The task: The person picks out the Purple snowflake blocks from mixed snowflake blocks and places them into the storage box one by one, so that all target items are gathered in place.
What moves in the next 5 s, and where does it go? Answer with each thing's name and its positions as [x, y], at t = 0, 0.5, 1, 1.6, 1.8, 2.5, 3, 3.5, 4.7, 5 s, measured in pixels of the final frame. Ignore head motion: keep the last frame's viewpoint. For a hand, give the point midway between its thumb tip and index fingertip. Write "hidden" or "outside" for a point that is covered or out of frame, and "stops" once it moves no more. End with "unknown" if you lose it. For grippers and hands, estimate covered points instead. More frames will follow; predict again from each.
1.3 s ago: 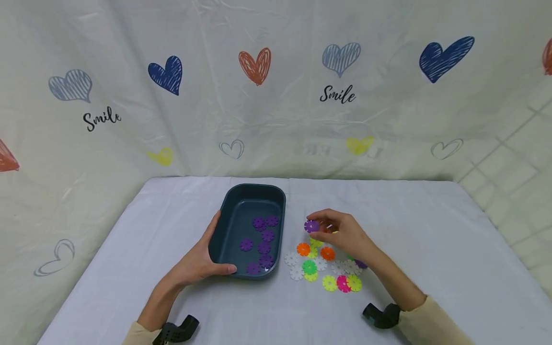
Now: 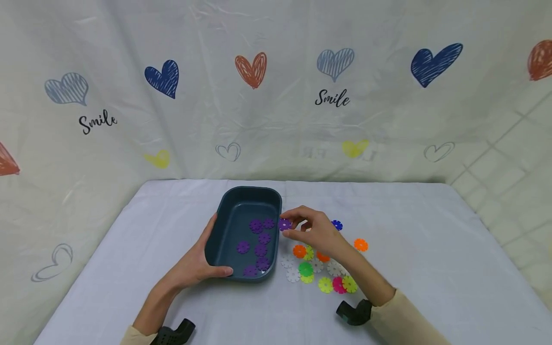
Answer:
purple snowflake block: [285, 224] [276, 227] [269, 229] [260, 228] [258, 228] [253, 229] [260, 238] stops
right hand: [290, 226] [281, 228] [272, 231] [262, 231] [261, 230] [256, 230] [260, 227] [269, 227] [291, 232] [296, 233]

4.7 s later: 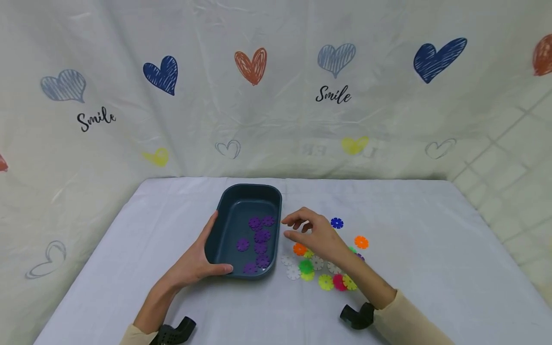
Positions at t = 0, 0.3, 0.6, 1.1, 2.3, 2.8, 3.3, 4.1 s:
right hand: [292, 230] [297, 232] [303, 236] [313, 236] [333, 238] [342, 239] [351, 242] [363, 256]

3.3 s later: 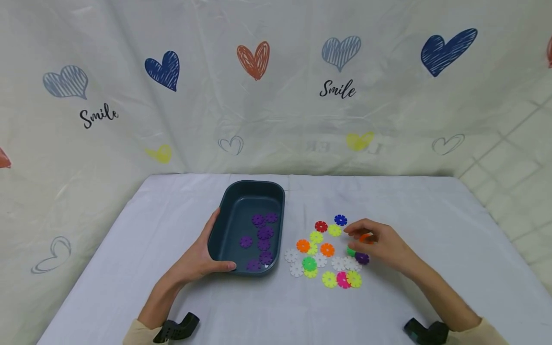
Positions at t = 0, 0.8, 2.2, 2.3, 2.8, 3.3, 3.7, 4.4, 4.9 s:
purple snowflake block: [362, 258] [362, 256] [363, 236] [363, 233] [353, 232] [340, 229] [335, 227] [319, 229] [308, 228]
right hand: [354, 240] [367, 254] [369, 240] [369, 237] [358, 234] [347, 231] [341, 230] [326, 233] [315, 231]

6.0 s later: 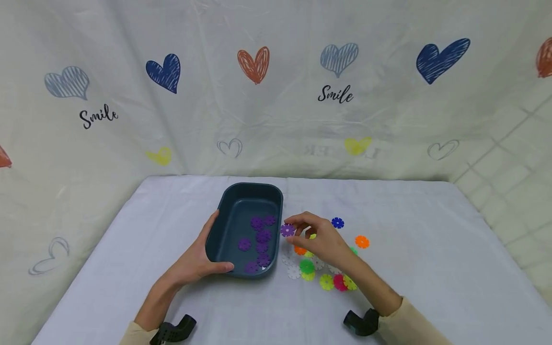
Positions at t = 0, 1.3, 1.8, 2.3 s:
purple snowflake block: [287, 230] [263, 235] [258, 238] [254, 240]
right hand: [293, 233] [268, 237] [262, 240] [258, 242]

